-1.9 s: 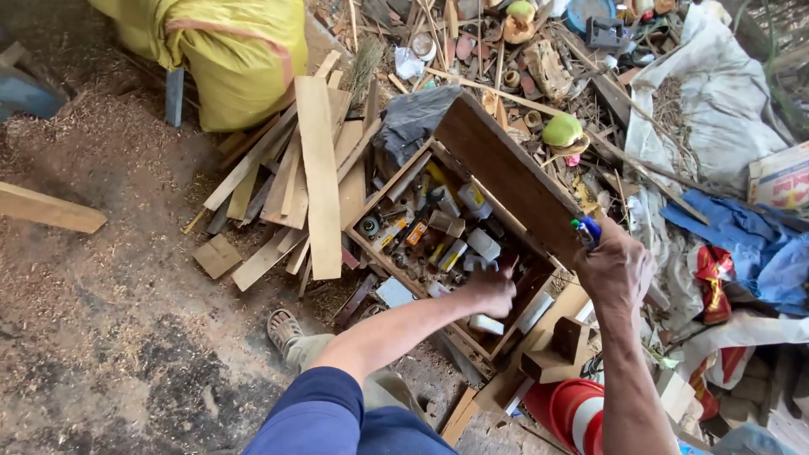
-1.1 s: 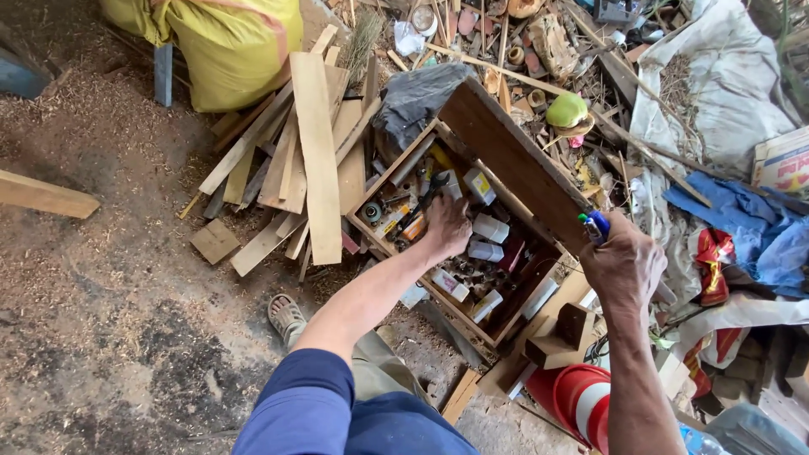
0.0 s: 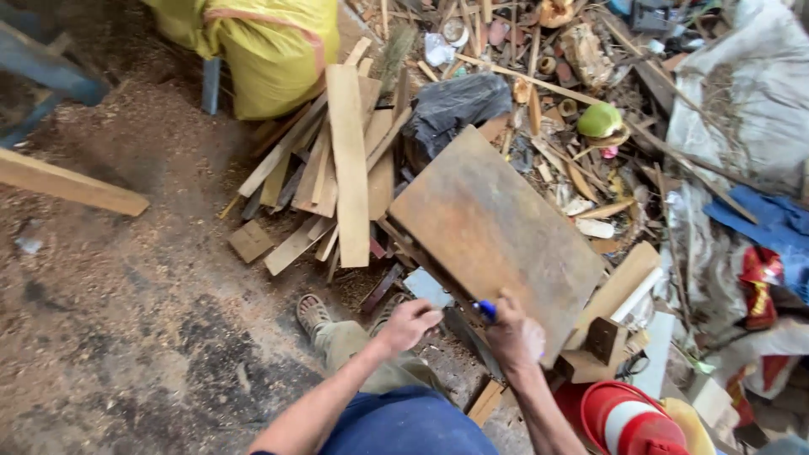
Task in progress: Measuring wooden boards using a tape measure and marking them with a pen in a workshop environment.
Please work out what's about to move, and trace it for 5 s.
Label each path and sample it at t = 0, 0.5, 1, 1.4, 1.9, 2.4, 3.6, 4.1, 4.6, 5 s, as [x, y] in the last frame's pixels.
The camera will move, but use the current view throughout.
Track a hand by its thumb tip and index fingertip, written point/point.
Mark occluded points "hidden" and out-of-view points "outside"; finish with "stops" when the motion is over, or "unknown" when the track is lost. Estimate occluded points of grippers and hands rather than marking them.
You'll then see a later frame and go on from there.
bunch of blue and green pens: [487, 311] [469, 299] [485, 295] [504, 316] [472, 315] [471, 248] hidden hidden hidden hidden
small metal router bit: hidden [421, 246] [435, 244] [445, 238] [454, 236] [454, 236] hidden hidden hidden hidden
left hand: [443, 311]/[440, 320] [414, 247]/[415, 246] [434, 251]/[426, 237] [442, 246]/[439, 238] [407, 316]/[408, 306] [291, 359]/[290, 344] [185, 388]/[195, 380] unknown
right hand: [477, 311]/[496, 312] [468, 314]/[478, 303] [463, 305]/[476, 302] [482, 316]/[496, 316] [462, 301]/[460, 294] [463, 269]/[494, 258] unknown

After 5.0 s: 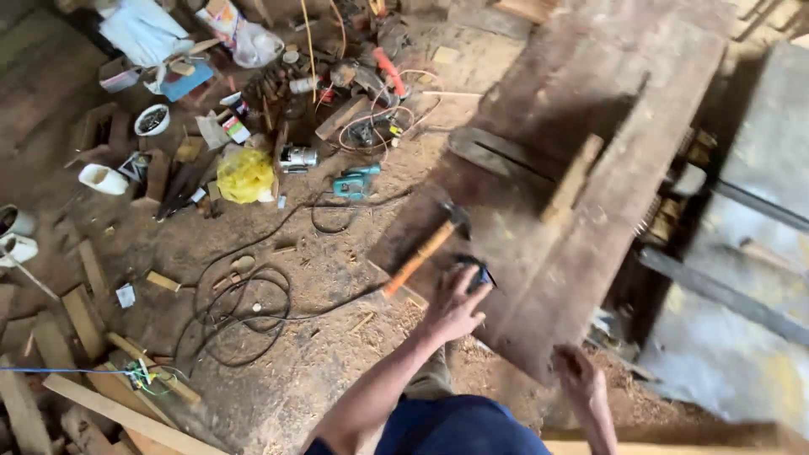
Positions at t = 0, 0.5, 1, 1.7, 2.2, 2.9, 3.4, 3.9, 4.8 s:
blue and black tape measure: [473, 276] [489, 277] [495, 274] [493, 274] [538, 262] [619, 245] [611, 200] [610, 179] [611, 176]
left hand: [480, 317]/[490, 286] [485, 283]/[507, 265] [506, 267]/[521, 247] [483, 266]/[511, 248] [545, 265]/[566, 233] [600, 204]/[591, 197] [520, 179]/[545, 145] [512, 180]/[538, 145] [511, 178]/[537, 145]
right hand: [556, 358]/[554, 351] [534, 329]/[531, 338] [542, 300]/[537, 310] [511, 271]/[523, 257] [538, 251]/[563, 229] [611, 234]/[618, 223] [611, 185]/[613, 187] [611, 161]/[611, 164] [614, 164]/[610, 165]

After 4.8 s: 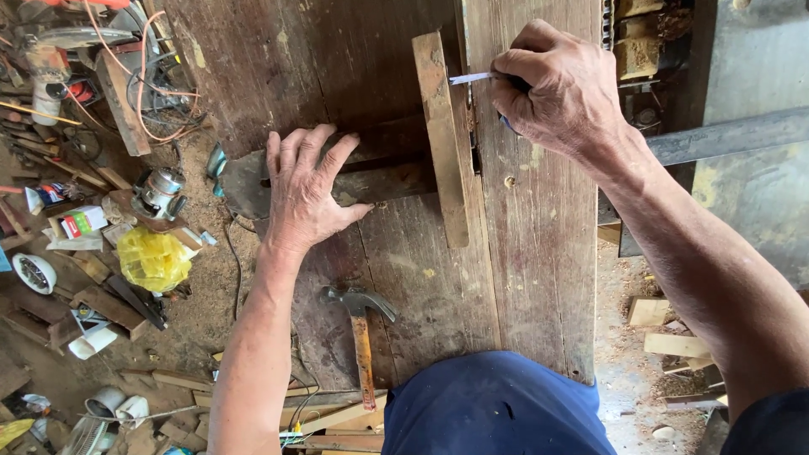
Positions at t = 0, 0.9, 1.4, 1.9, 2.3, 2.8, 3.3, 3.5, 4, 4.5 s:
blue and black tape measure: [514, 94] [513, 92] [512, 92] [519, 98] [524, 298] [500, 324] [509, 319] stops
claw hammer with orange wooden handle: [362, 341] [362, 341] [362, 341] [362, 341] [362, 341] [362, 341] [362, 341] [362, 341] [367, 355] [360, 316]
wooden saw fence with slotted arm: [392, 164] [390, 163] [392, 163] [393, 164] [399, 163] [393, 160] [392, 166] [391, 163] [378, 172] [381, 174]
left hand: [370, 211]/[354, 138] [371, 212]/[354, 138] [369, 213]/[354, 139] [371, 212]/[357, 140] [365, 214]/[359, 145] [365, 212]/[357, 148] [368, 212]/[358, 146] [369, 211]/[359, 144] [384, 323]/[344, 287] [365, 316]/[369, 306]
right hand: [504, 72]/[500, 78] [506, 73]/[499, 76] [507, 74]/[500, 76] [506, 72]/[509, 78] [520, 260]/[529, 248] [470, 288]/[485, 255] [434, 196]/[459, 122] [436, 190]/[459, 119] [438, 190]/[460, 123] [441, 195]/[460, 126]

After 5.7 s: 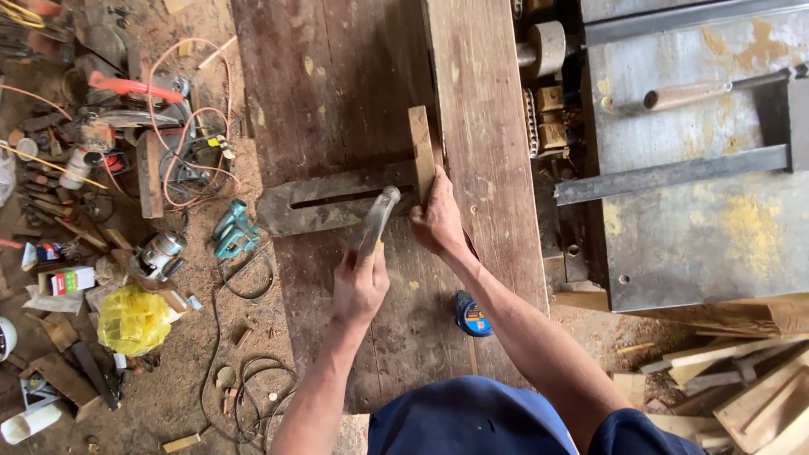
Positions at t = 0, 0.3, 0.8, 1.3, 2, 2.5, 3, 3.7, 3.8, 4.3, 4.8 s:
claw hammer with orange wooden handle: [367, 246] [377, 242] [375, 246] [365, 315] [362, 363] stops
wooden saw fence with slotted arm: [369, 192] [373, 195] [370, 194] [378, 197] [381, 200] [388, 191] [385, 194] [386, 193] [385, 193] [379, 203] [379, 203]
left hand: [384, 246]/[384, 228] [387, 245]/[392, 230] [401, 239]/[401, 230] [375, 313]/[373, 297] [348, 267]/[338, 233] [353, 225]/[354, 172] [354, 230]/[355, 175] [355, 231]/[356, 175] [354, 230]/[355, 175] [390, 312]/[361, 274] [351, 319]/[332, 296]
right hand: [419, 211]/[435, 167] [419, 211]/[434, 166] [418, 212]/[434, 167] [419, 212]/[434, 167] [512, 324]/[521, 290] [523, 325]/[524, 300] [524, 325]/[521, 305] [524, 323]/[521, 303] [523, 323]/[521, 303] [530, 324]/[525, 305] [522, 308]/[519, 297]

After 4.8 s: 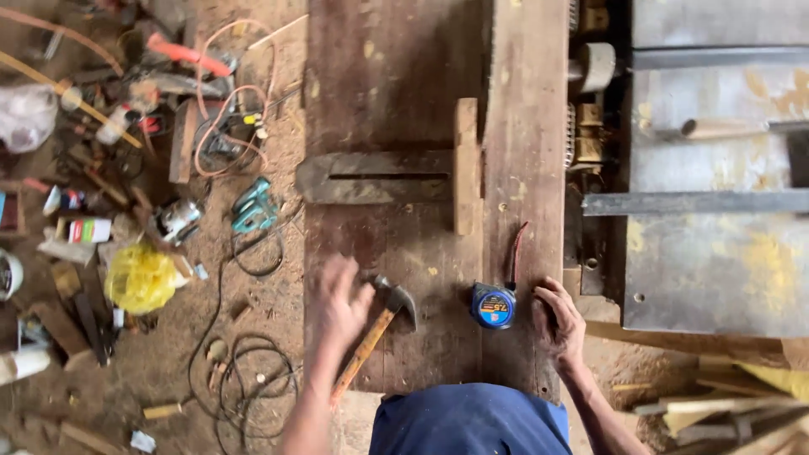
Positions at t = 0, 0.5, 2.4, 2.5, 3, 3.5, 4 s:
steel bar clamp with wooden handle: [727, 201] [727, 201] outside [802, 195] [99, 266] [75, 263] [205, 221]
left hand: [369, 286]/[355, 261] [330, 210]/[338, 149] outside outside outside [70, 363]/[116, 357] [223, 224]/[218, 244]

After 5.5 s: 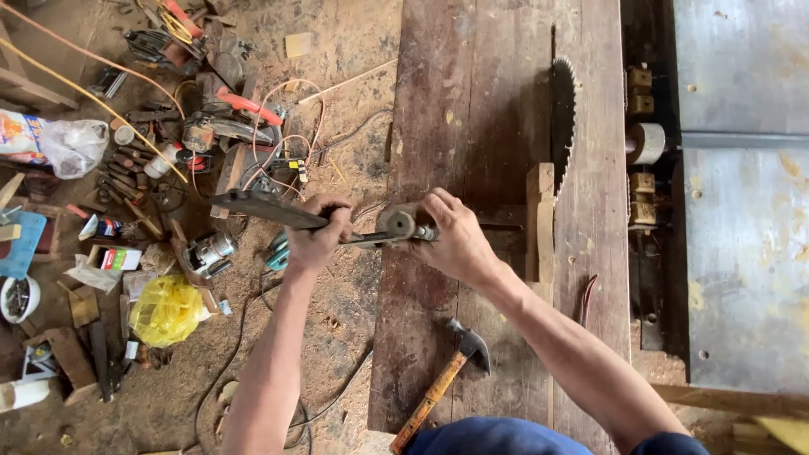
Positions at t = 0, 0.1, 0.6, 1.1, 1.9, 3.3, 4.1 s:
steel bar clamp with wooden handle: [322, 227] [324, 226] [312, 226] [331, 221] [338, 226] [351, 225] [412, 236]
left hand: [346, 211]/[351, 208] [341, 209]/[346, 206] [341, 213]/[346, 208] [322, 232]/[327, 229] [327, 224]/[326, 226] [326, 224]/[326, 216] [440, 228]/[437, 223]
right hand: [401, 250]/[406, 211] [405, 245]/[400, 204] [406, 258]/[386, 216] [390, 251]/[369, 221] [389, 262]/[360, 238] [386, 257]/[365, 242] [580, 389]/[585, 372]

